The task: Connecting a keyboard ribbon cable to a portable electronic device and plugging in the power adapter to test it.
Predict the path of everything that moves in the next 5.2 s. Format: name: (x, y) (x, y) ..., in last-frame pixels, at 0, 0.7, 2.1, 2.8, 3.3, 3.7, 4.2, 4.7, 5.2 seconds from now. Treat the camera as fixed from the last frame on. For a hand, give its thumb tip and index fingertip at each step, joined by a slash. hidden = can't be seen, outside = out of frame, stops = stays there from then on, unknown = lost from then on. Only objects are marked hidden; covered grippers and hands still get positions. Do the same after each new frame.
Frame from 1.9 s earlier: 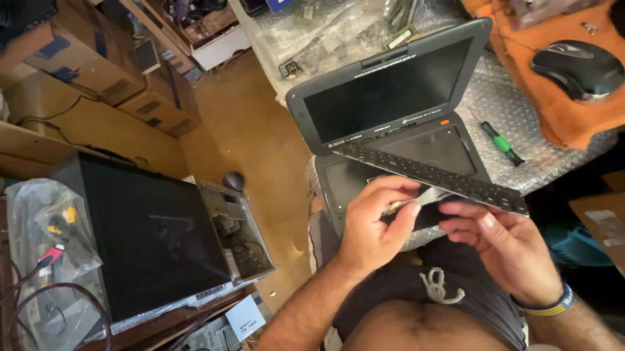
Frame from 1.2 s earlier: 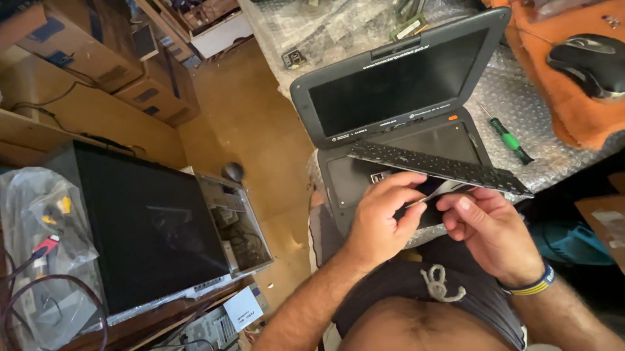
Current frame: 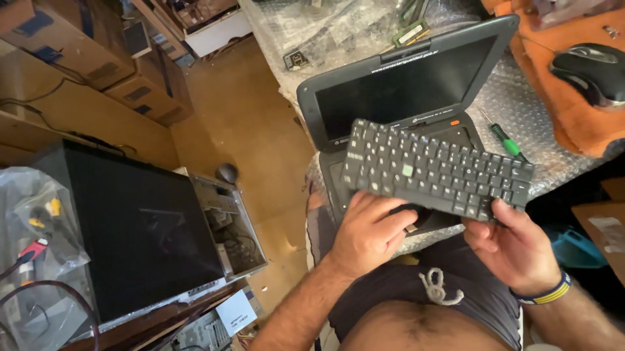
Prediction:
black laptop keyboard with silver underside: (436, 174) (434, 261) (414, 232) (411, 231) (410, 233) (408, 211) (404, 228) stops
keyboard ribbon cable: hidden (401, 220) (403, 194) (401, 189) (397, 190) (394, 191) (410, 198) (402, 188) (399, 186)
left hand: (391, 218)/(412, 218) (393, 203)/(401, 207) (390, 252)/(376, 220) (369, 268)/(367, 230) (358, 241)/(364, 231) (358, 230)/(359, 217) (354, 247)/(362, 242) (359, 248)/(365, 246) (351, 190)/(349, 190)
right hand: (497, 205)/(478, 198) (486, 242)/(477, 234) (405, 214)/(418, 206) (404, 205)/(409, 188) (408, 214)/(407, 195) (398, 190)/(409, 197) (421, 210)/(433, 205) (412, 194)/(416, 187) (413, 192)/(411, 178)

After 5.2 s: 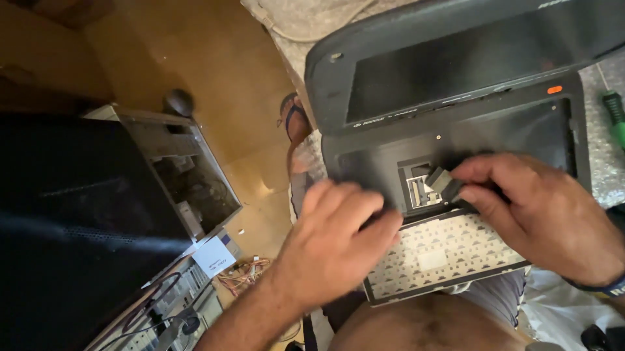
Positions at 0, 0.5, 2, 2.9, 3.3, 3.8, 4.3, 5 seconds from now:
keyboard ribbon cable: (444, 183) (437, 190) (441, 194) (440, 193) (443, 188) (435, 197) (435, 198) (434, 188)
left hand: (391, 216)/(388, 217) (413, 202)/(408, 196) (507, 327)/(492, 292) outside/(542, 331) (494, 329)/(512, 303) (423, 261)/(413, 217) (437, 246)/(421, 201) (421, 256)/(418, 205)
right hand: (468, 198)/(464, 171) (462, 194)/(444, 184) (469, 207)/(442, 185) (456, 202)/(441, 188) (463, 198)/(442, 185) (485, 198)/(446, 182) (479, 198)/(444, 184) (441, 187)/(437, 173)

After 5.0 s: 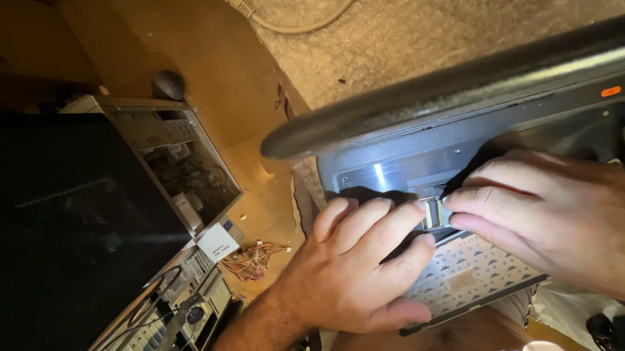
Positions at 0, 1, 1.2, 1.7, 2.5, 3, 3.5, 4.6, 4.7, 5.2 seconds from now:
keyboard ribbon cable: (443, 214) (437, 197) (436, 197) (443, 200) (457, 206) (455, 204) hidden hidden hidden (441, 211)
left hand: (427, 322)/(425, 241) (433, 322)/(414, 234) (434, 326)/(412, 238) (411, 286)/(421, 243) (434, 287)/(427, 243) (409, 277)/(431, 250) outside/(518, 299) unknown
right hand: (452, 213)/(448, 196) (473, 211)/(433, 190) (472, 215)/(425, 195) (468, 213)/(428, 197) (472, 212)/(453, 193) (464, 220)/(448, 192) (451, 237)/(440, 210) (452, 231)/(442, 196) (443, 242)/(432, 203) (448, 227)/(435, 197)

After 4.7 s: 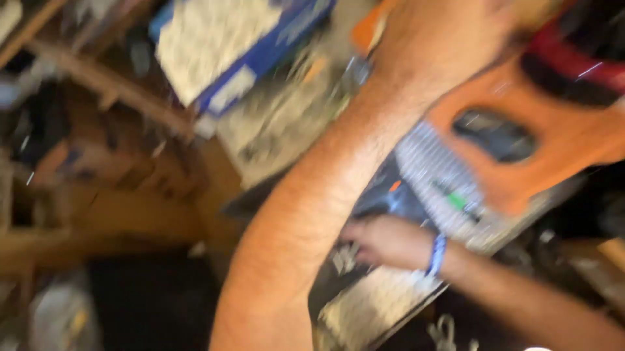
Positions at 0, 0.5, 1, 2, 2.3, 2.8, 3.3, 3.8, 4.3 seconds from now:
keyboard ribbon cable: hidden (356, 249) (356, 249) (356, 249) (356, 249) (357, 249) (356, 250) (342, 254) (342, 256)
blue plastic pry tool: (452, 57) (319, 278) (321, 275) (324, 272) (328, 272) (319, 256) (320, 253) (318, 261) (315, 260)
left hand: (485, 56)/(474, 27) (310, 286)/(311, 280) (318, 282)/(316, 280) (326, 281)/(317, 278) (329, 282)/(321, 279) (312, 267)/(313, 261) (313, 264)/(316, 260) (314, 268)/(316, 266) (308, 266)/(314, 269)
right hand: (352, 262)/(337, 240) (360, 257)/(352, 242) (360, 257)/(353, 241) (361, 257)/(353, 243) (362, 257)/(353, 242) (362, 257)/(353, 242) (362, 257)/(352, 241) (344, 255)/(344, 253) (348, 255)/(348, 250)

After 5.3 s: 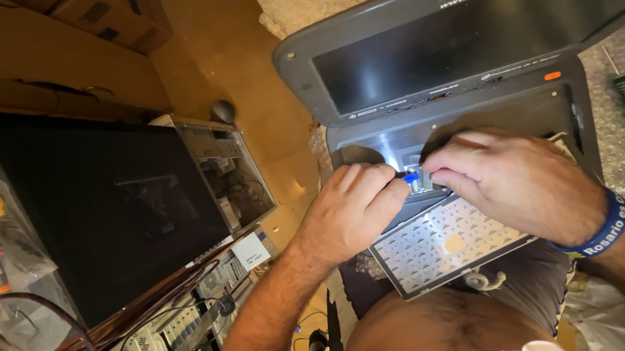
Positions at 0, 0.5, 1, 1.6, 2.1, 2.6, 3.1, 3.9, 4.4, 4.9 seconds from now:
blue plastic pry tool: (410, 178) (409, 192) (417, 195) (413, 194) (414, 195) (416, 195) (415, 195) (412, 193) stops
left hand: (391, 186)/(401, 184) (386, 201)/(401, 194) (407, 200)/(410, 195) (401, 200)/(409, 199) (399, 202)/(409, 198) (401, 202)/(411, 199) (399, 206)/(410, 201) (399, 207)/(411, 200) (393, 210)/(407, 200) (394, 210)/(408, 201)
right hand: (438, 178)/(430, 169) (437, 192)/(429, 168) (438, 187)/(431, 164) (439, 183)/(431, 165) (440, 180)/(433, 165) (443, 181)/(432, 168) (439, 180)/(427, 166) (459, 178)/(422, 172) (433, 177)/(432, 167) (437, 171)/(432, 168)

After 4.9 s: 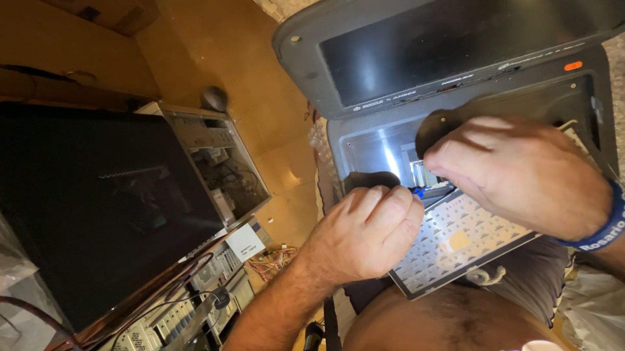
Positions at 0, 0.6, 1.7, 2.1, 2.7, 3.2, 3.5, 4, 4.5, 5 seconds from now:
keyboard ribbon cable: (429, 175) (428, 174) (433, 175) (443, 179) (443, 182) (453, 178) (447, 177) (442, 175) stops
blue plastic pry tool: (418, 194) (417, 197) (408, 195) (432, 216) (451, 195) (544, 189) (460, 191) (438, 193) stops
left hand: (402, 212)/(416, 201) (400, 205)/(409, 202) (400, 202)/(398, 191) (416, 220)/(416, 207) (425, 195)/(416, 192) (409, 188)/(425, 174) (407, 185)/(424, 171) (406, 186)/(423, 168) (404, 183)/(423, 169) (401, 184)/(419, 171)
right hand: (445, 168)/(440, 165) (448, 174)/(438, 165) (432, 177)/(459, 156) (442, 168)/(463, 151) (449, 207)/(462, 182) (521, 209)/(518, 180) (472, 203)/(471, 188) (454, 194)/(445, 181) (443, 191)/(456, 190) (445, 189)/(457, 188)

